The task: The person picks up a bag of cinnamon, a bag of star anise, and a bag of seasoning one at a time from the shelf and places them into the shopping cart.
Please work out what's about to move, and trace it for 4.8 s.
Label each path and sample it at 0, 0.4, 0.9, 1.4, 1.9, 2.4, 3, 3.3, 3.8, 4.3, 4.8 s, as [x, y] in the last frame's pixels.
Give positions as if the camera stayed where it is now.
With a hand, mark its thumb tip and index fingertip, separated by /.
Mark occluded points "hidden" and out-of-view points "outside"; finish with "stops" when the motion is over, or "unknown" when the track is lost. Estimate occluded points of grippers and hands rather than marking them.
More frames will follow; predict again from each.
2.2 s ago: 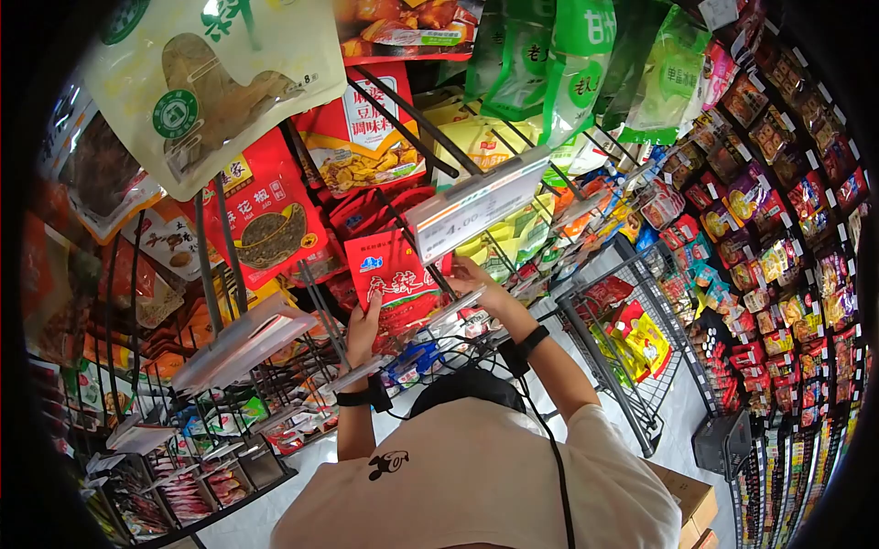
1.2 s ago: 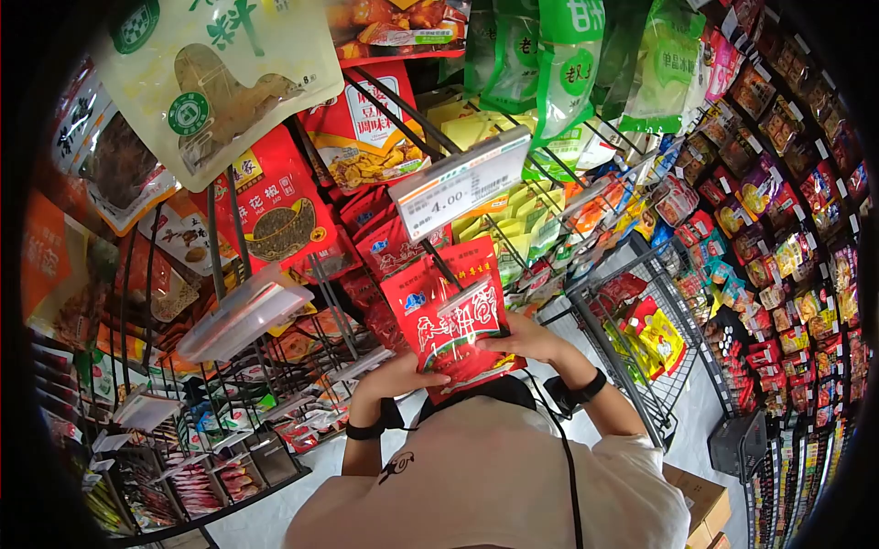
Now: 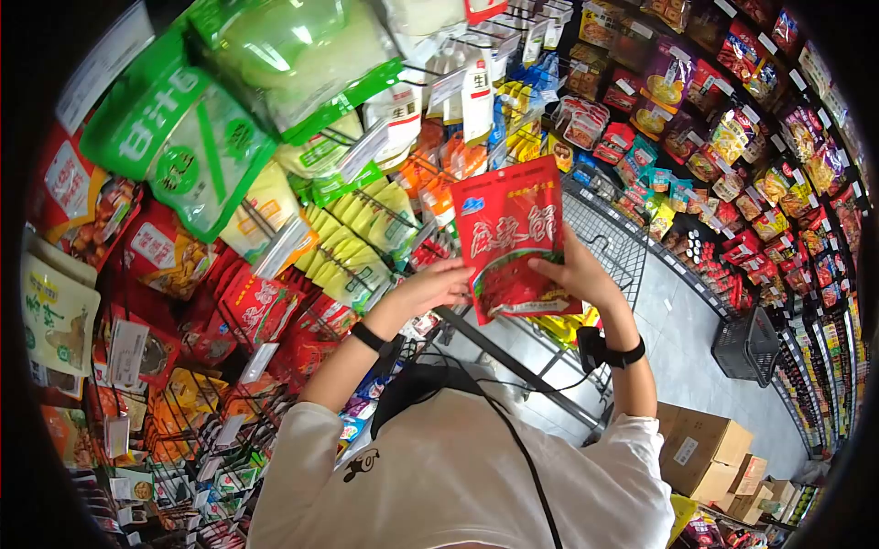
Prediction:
red spicy seasoning bag: [515, 240] [542, 242] [517, 251] [521, 245] [515, 252] [515, 252] [511, 257] [509, 256] stops
left hand: [470, 271]/[477, 268] [530, 266]/[527, 268] [508, 269]/[509, 272] [531, 268]/[537, 275] [525, 284]/[518, 288] [539, 296]/[530, 298] [496, 280]/[498, 278] [404, 295]/[412, 288] [299, 336]/[302, 331] [258, 360]/[244, 353] [263, 358]/[263, 353]
right hand: [533, 261]/[547, 231] [554, 246]/[563, 233] [528, 253]/[532, 239] [533, 244]/[533, 232] [533, 254]/[530, 249] [527, 248]/[527, 243] [500, 282]/[503, 271] [499, 283]/[498, 274] [408, 282]/[404, 267] [276, 311]/[277, 284] [274, 324]/[274, 303]

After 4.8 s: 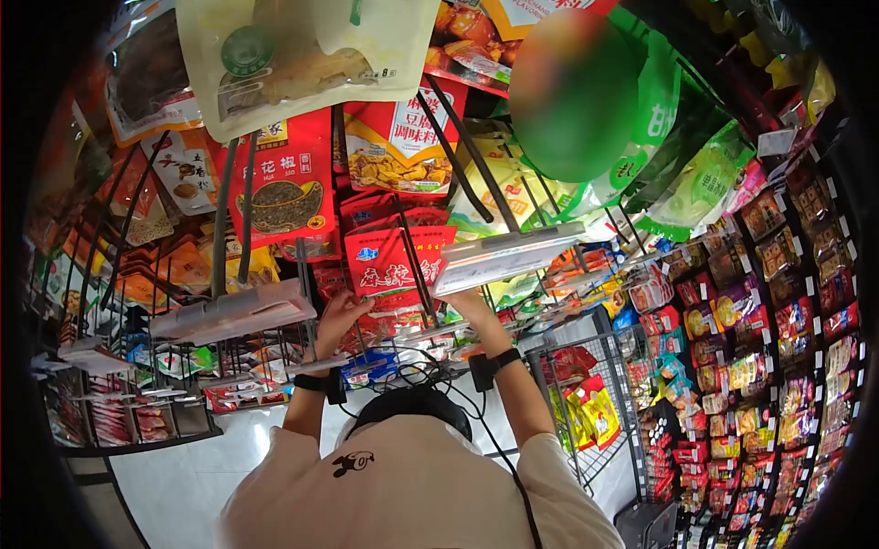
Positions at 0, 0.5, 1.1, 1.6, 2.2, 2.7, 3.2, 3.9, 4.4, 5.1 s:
red spicy seasoning bag: [400, 272] [407, 320] [426, 362] [454, 374] [606, 374] [621, 365] [593, 359] [581, 364] stops
left hand: [371, 306]/[365, 298] [398, 360]/[399, 334] [420, 406]/[430, 383] [447, 421]/[447, 405] [586, 386]/[584, 377] [608, 362]/[603, 356] [577, 365]/[569, 372] [610, 359]/[605, 361] [561, 348]/[556, 348] [476, 320]/[480, 320]
right hand: [430, 293]/[434, 272] [432, 342]/[424, 328] [459, 403]/[462, 388] [503, 417]/[503, 411] [623, 405]/[617, 404] [629, 375]/[628, 382] [594, 368]/[594, 372] [580, 370]/[578, 373] [569, 369]/[569, 370] [576, 361]/[581, 361]

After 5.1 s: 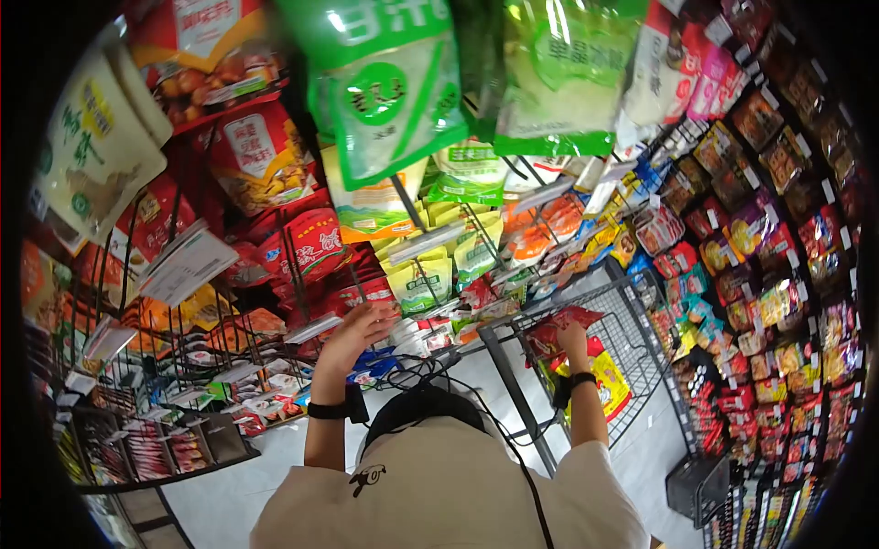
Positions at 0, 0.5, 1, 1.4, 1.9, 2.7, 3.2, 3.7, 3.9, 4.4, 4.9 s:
red spicy seasoning bag: [305, 244] [305, 244] [318, 251] [322, 297] [335, 340] [402, 368] [565, 337] [581, 319] [576, 319] [562, 320] [567, 323]
left hand: [374, 310]/[386, 307] [280, 309]/[280, 296] [287, 280]/[287, 274] [286, 327]/[286, 313] [297, 378]/[300, 338] [388, 407]/[404, 384] [550, 352]/[555, 325] [563, 336]/[566, 333] [558, 350]/[558, 340] [573, 346]/[574, 340] outside
right hand: [559, 327]/[566, 326] [387, 323]/[390, 303] [331, 276]/[338, 250] [332, 319]/[335, 312] [321, 373]/[324, 353] [424, 411]/[423, 385] [590, 370]/[589, 365] [601, 330]/[601, 338] [586, 327]/[586, 336] [569, 332]/[567, 339] [577, 339]/[573, 340]

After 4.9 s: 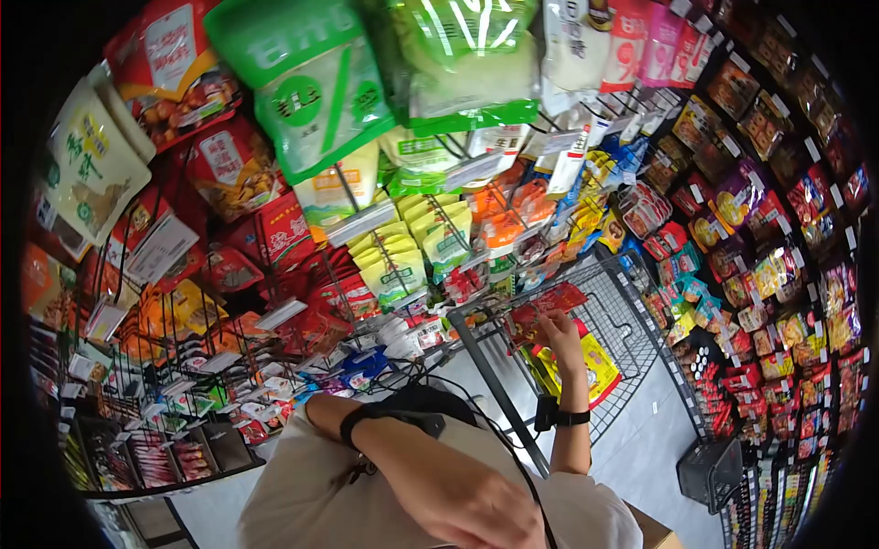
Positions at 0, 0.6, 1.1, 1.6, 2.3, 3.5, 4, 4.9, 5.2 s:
red spicy seasoning bag: [279, 231] [279, 231] [279, 231] [279, 231] [282, 238] [271, 301] [294, 335] [557, 317] [586, 320]
left hand: outside outside [207, 527]/[216, 535] [313, 351]/[317, 343] [282, 271]/[276, 267] [283, 345]/[284, 324] [300, 409]/[317, 383] [520, 349]/[532, 342] [564, 334]/[563, 336]
right hand: [544, 316]/[540, 318] [468, 304]/[467, 302] [389, 315]/[393, 310] [342, 332]/[346, 326] [288, 257]/[306, 228] [299, 341]/[303, 324] [327, 387]/[332, 363] [552, 378]/[559, 358] [593, 341]/[603, 333]

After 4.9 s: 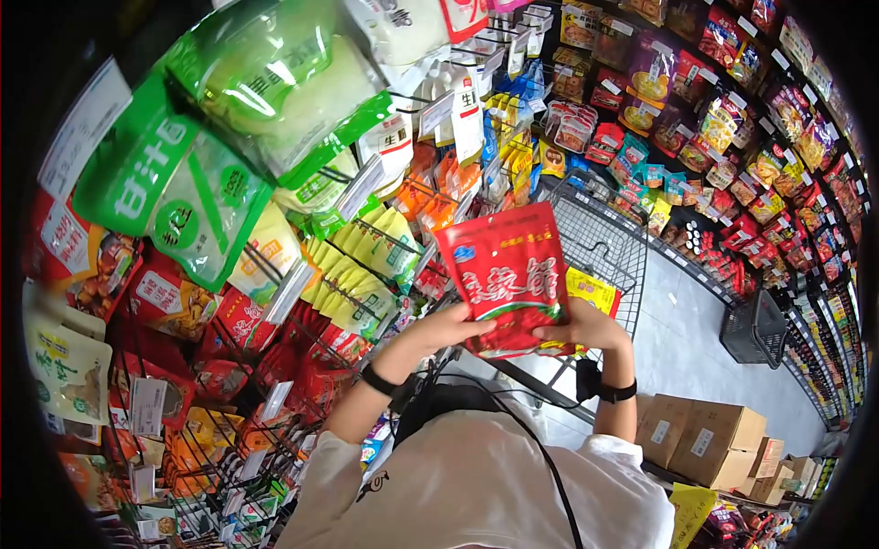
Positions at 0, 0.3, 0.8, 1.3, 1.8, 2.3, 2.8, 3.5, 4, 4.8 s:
red spicy seasoning bag: [511, 281] [547, 266] [527, 279] [529, 275] [525, 271] [525, 265] [527, 275] stops
red spicy seasoning bag: [242, 323] [242, 323] [242, 323] [242, 323] [242, 323] [242, 323] [242, 323] [242, 323] [247, 324] [233, 364]
left hand: [494, 327]/[504, 312] [536, 286]/[539, 288] [537, 313]/[538, 310] [531, 312]/[534, 310] [531, 323]/[537, 319] [491, 280]/[507, 273] [283, 430]/[279, 420] [247, 373]/[244, 363] [254, 365]/[244, 353] [252, 387]/[248, 370]
right hand: [538, 338]/[538, 315] [569, 279]/[576, 266] [560, 283]/[569, 264] [510, 297]/[514, 266] [508, 294]/[511, 267] [506, 295]/[501, 271] [503, 253]/[499, 256] [290, 360]/[282, 350] [284, 329]/[282, 312] [260, 381]/[259, 365]

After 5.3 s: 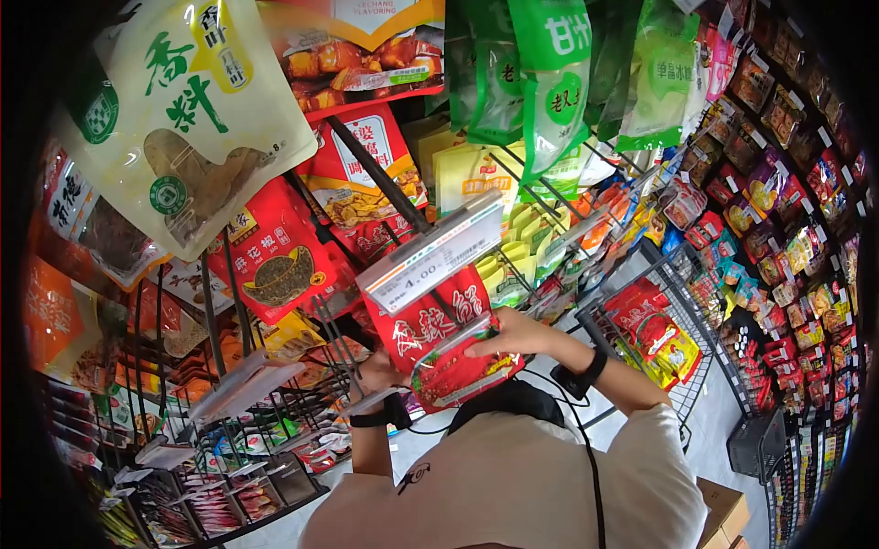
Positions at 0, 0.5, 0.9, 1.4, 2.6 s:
red spicy seasoning bag: [442, 334] [471, 356] [511, 373] [673, 319] [670, 313]
left hand: [410, 380]/[416, 344] [443, 399]/[442, 358] [483, 406]/[478, 363] [618, 363]/[621, 348] [693, 302]/[691, 299]
right hand: [472, 357]/[461, 337] [509, 392]/[507, 371] [549, 408]/[544, 388] [685, 342]/[681, 320] [654, 326]/[659, 312]

